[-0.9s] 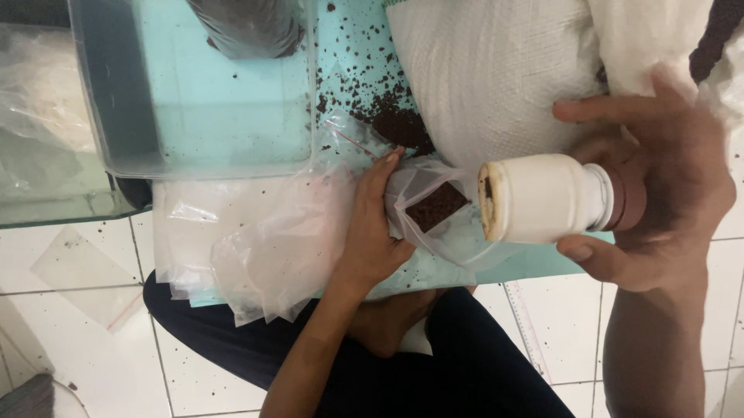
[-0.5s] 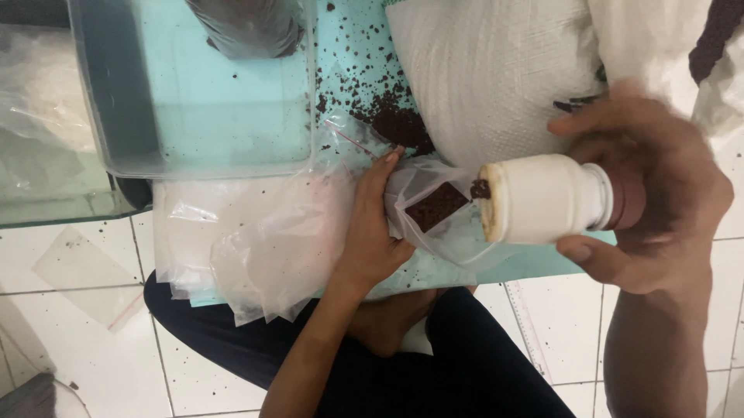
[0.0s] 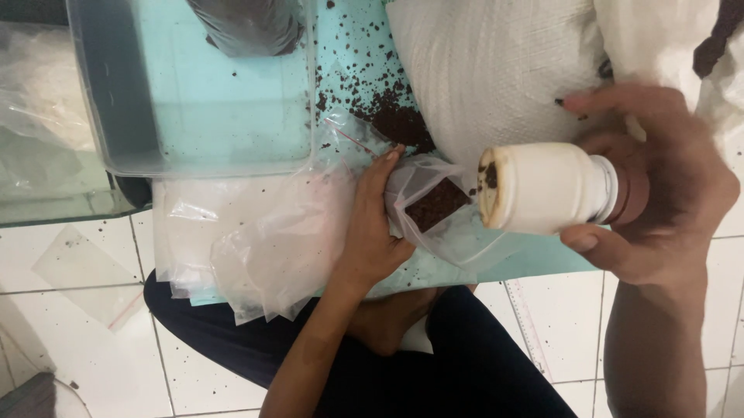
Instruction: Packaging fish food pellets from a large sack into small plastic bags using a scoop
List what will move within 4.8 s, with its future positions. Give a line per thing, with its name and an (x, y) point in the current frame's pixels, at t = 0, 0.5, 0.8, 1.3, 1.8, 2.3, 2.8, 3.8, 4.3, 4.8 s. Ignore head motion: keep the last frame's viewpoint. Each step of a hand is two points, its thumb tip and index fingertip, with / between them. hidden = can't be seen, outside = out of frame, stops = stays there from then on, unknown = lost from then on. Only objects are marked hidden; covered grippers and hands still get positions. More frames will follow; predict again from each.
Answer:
white plastic bottle scoop with brown cap: (556, 187) (571, 178) (572, 167) (559, 188) (572, 178) (720, 55) outside hidden hidden hidden
clear zip bag partly filled with pellets: (439, 209) (442, 210) (442, 210) (439, 210) (438, 207) (441, 211) (442, 221) (435, 220) (435, 253) (433, 256)
left hand: (429, 219)/(395, 156) (429, 218)/(395, 156) (429, 220)/(394, 156) (428, 219)/(395, 155) (427, 222)/(383, 158) (431, 231)/(390, 185) (453, 267)/(391, 175) (443, 226)/(406, 155) (424, 232)/(416, 186) (454, 261)/(428, 201)
right hand: (564, 233)/(573, 142) (617, 207)/(630, 116) (644, 190)/(647, 102) (648, 212)/(600, 129) (650, 222)/(627, 144) (674, 104)/outside (692, 90)/outside unknown

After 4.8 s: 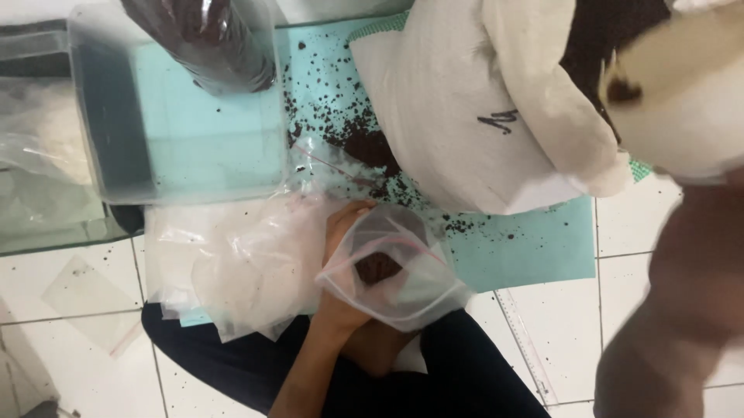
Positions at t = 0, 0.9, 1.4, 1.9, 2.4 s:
white plastic bottle scoop with brown cap: hidden (572, 56) (607, 27) (583, 2) (667, 160)
clear zip bag partly filled with pellets: (391, 267) (403, 259) (402, 241) (400, 232) (411, 223)
left hand: (411, 272)/(384, 217) (424, 289)/(389, 223) (420, 270)/(384, 213) (424, 261)/(374, 211) (412, 269)/(375, 181)

